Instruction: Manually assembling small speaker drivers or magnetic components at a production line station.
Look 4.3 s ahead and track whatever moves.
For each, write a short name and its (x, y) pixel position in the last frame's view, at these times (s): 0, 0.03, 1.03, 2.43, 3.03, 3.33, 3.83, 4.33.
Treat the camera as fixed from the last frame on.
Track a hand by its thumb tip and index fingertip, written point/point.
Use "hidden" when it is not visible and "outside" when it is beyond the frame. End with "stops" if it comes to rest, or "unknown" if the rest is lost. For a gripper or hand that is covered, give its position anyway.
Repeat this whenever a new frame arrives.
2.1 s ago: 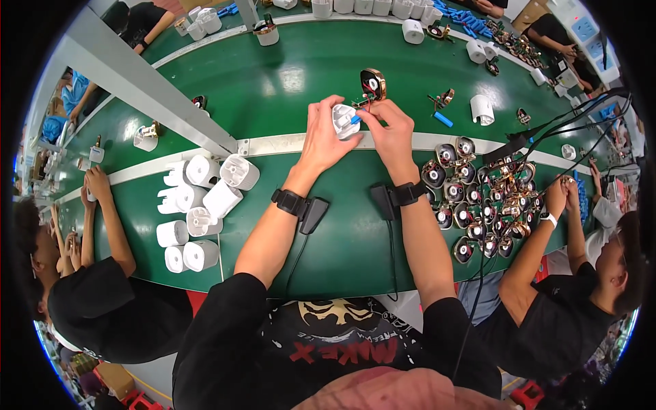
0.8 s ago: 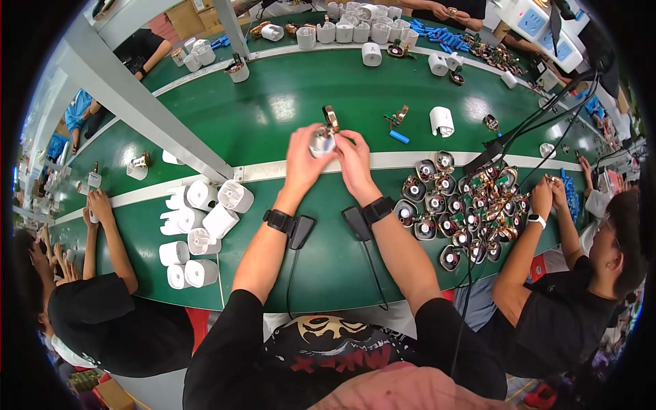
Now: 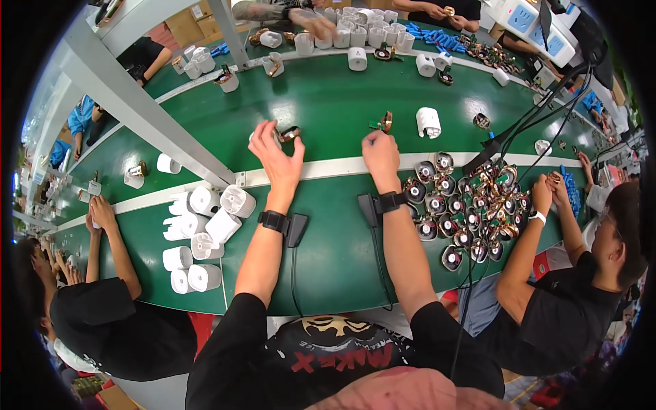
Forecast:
white plastic housing: (262, 137) (261, 138) (179, 201) stops
white plastic housing: (428, 122) (428, 122) (428, 122) (307, 160) (312, 168) (307, 166) (312, 164) (285, 135)
gold speaker assembly with blue battery: (289, 134) (287, 134) (248, 144) stops
gold speaker assembly with blue battery: (386, 121) (385, 120) (374, 128) (343, 122) (326, 129) (313, 137) (325, 136) (290, 118)
left hand: (295, 138)/(271, 121) (295, 139)/(274, 122) (310, 117)/(308, 106) (333, 168)/(309, 148) (326, 182)/(326, 151) (323, 180)/(324, 147) (324, 179)/(320, 149) (275, 140)/(256, 129)
right hand: (368, 140)/(372, 140) (367, 139)/(371, 140) (348, 141)/(338, 130) (332, 133)/(327, 127) (329, 144)/(323, 136) (325, 151)/(322, 145) (322, 147)/(318, 144) (314, 157)/(317, 159)

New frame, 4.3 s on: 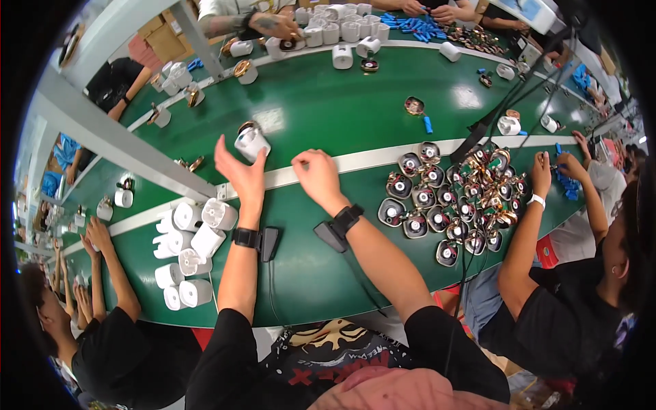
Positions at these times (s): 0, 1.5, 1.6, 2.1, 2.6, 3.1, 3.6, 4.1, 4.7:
white plastic housing: (251, 143) (156, 189) stops
white plastic housing: (218, 214) (218, 214) (218, 214) (218, 214) (221, 207) (299, 169) (311, 159) stops
gold speaker assembly with blue battery: (247, 128) (208, 173) stops
gold speaker assembly with blue battery: (414, 106) (307, 139) (312, 130) (319, 141) (320, 141) (341, 127) (342, 120) (335, 127) (326, 129)
left hand: (252, 147)/(230, 139) (286, 126)/(284, 120) (285, 136)/(285, 130) (290, 169)/(292, 165) (233, 204)/(209, 190) (305, 190)/(293, 157) (316, 179)/(299, 148) stops
right hand: (294, 160)/(298, 162) (303, 136)/(280, 137) (304, 135)/(276, 134) (290, 150)/(285, 138) (292, 154)/(293, 148) (309, 137)/(309, 134) (308, 138)/(306, 130) (306, 145)/(305, 137) (307, 145)/(302, 143)

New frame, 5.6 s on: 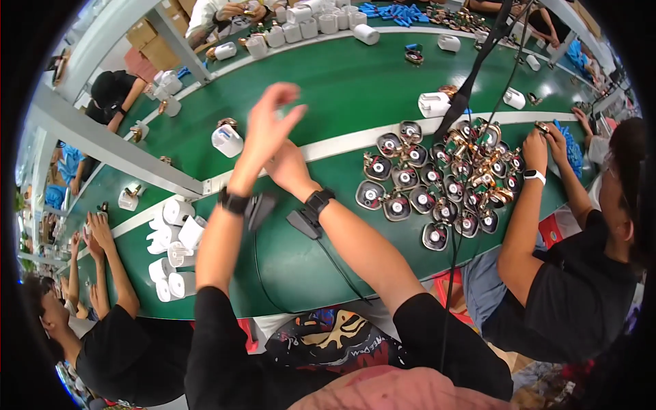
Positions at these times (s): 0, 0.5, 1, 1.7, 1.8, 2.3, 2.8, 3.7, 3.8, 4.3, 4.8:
white plastic housing: (434, 104) (427, 103) (240, 147) (252, 162) (251, 164) (245, 164) (240, 166) (248, 165) (246, 165) (241, 176) (242, 169)
gold speaker assembly with blue battery: (448, 92) (448, 92) (448, 92) (448, 92) (448, 92) (415, 93) (342, 67) (245, 119) (240, 129) (227, 180) (226, 151)
left hand: (302, 112)/(292, 90) (424, 123)/(420, 95) (260, 151)/(245, 118) (276, 172)/(265, 139) (275, 173)/(265, 142) (276, 170)/(266, 140) (272, 171)/(262, 140) (283, 172)/(271, 138) (284, 170)/(272, 138) (287, 173)/(273, 140) (281, 172)/(270, 141)
right hand: (263, 158)/(265, 160) (262, 155)/(261, 154) (267, 143)/(267, 145) (277, 128)/(273, 132) (274, 103)/(275, 103) (433, 107)/(438, 100) (374, 49)/(368, 55) (270, 134)/(268, 122) (271, 134)/(269, 121) (274, 142)/(270, 136) (274, 138)/(274, 126)

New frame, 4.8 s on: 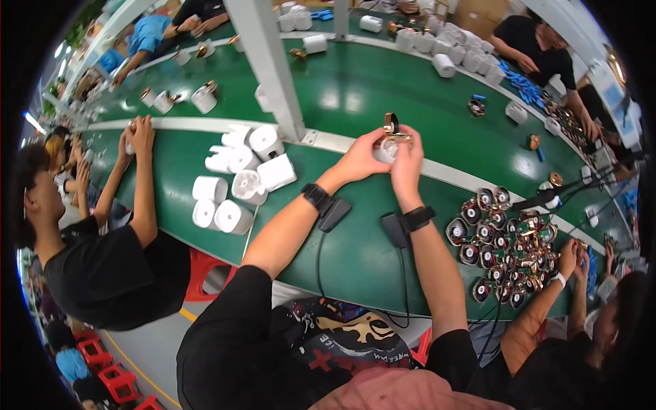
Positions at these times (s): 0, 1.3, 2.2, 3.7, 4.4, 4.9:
white plastic housing: (387, 149) (359, 109) (357, 109) (381, 138) (378, 138) (339, 109)
gold speaker assembly with blue battery: (392, 126) (386, 111) (377, 107) (400, 127) (398, 128) (358, 102)
left hand: (397, 168)/(399, 135) (367, 122)/(356, 94) (360, 124)/(345, 99) (381, 157)/(383, 128) (383, 152)/(381, 127) (343, 120)/(327, 95)
right hand: (402, 134)/(404, 123) (401, 138)/(405, 132) (387, 145)/(385, 143) (399, 140)/(399, 142) (394, 141)/(394, 145) (387, 145)/(388, 148)

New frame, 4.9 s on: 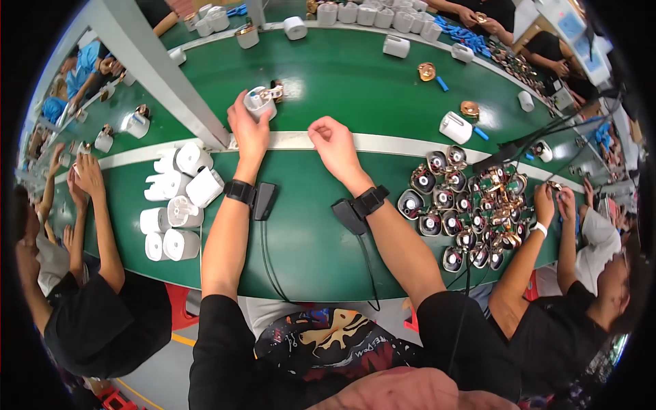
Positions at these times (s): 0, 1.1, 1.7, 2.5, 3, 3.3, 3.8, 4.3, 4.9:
white plastic housing: (259, 104) (141, 125) stops
white plastic housing: (455, 127) (315, 127) (323, 127) (303, 122) (296, 122) (292, 123) (294, 126) stops
gold speaker assembly with blue battery: (276, 91) (140, 123) stops
gold speaker assembly with blue battery: (469, 110) (469, 110) (469, 110) (469, 110) (425, 98) (398, 74) (335, 93) (345, 90) (338, 104)
left hand: (266, 113)/(244, 92) (314, 138)/(305, 105) (307, 132)/(297, 106) (308, 134)/(297, 105) unknown
right hand: (314, 128)/(317, 130) (296, 139)/(318, 118) (428, 268)/(438, 261) (429, 139)/(430, 131) (426, 109)/(432, 114) (419, 75)/(413, 72) (326, 109)/(319, 101) (328, 109)/(323, 98) (322, 111)/(318, 99)

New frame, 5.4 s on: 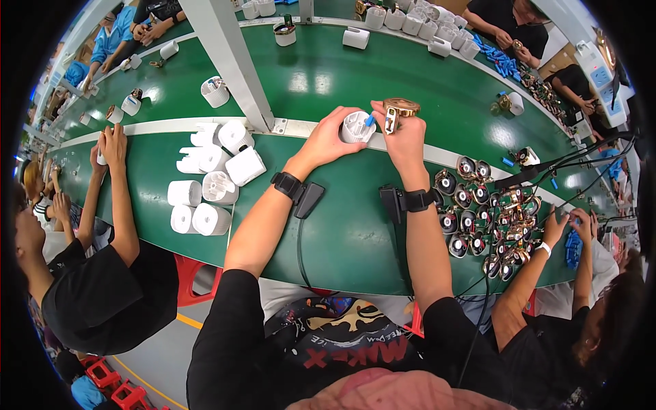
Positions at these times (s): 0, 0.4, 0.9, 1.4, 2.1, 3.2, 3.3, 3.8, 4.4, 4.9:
white plastic housing: (359, 128) (359, 128) (357, 128) (360, 127) (312, 76) stops
white plastic housing: (356, 38) (356, 38) (356, 38) (356, 38) (331, 31) (330, 200) (351, 182) (390, 143) (378, 137) (380, 124)
gold speaker assembly with blue battery: (400, 109) (393, 110) (386, 115) (383, 117) (322, 83) stops
gold speaker assembly with blue battery: (520, 156) (520, 156) (520, 156) (520, 156) (520, 156) (520, 156) (520, 156) (488, 137) (432, 97) (386, 133)
right hand: (374, 113)/(376, 102) (372, 116)/(372, 105) (369, 116)/(364, 113) (367, 119)/(362, 115) (343, 135)/(340, 133) (349, 125)/(346, 125) (368, 116)/(363, 114) (470, 133)/(480, 139) (402, 102)/(398, 95) (382, 115)/(378, 102)

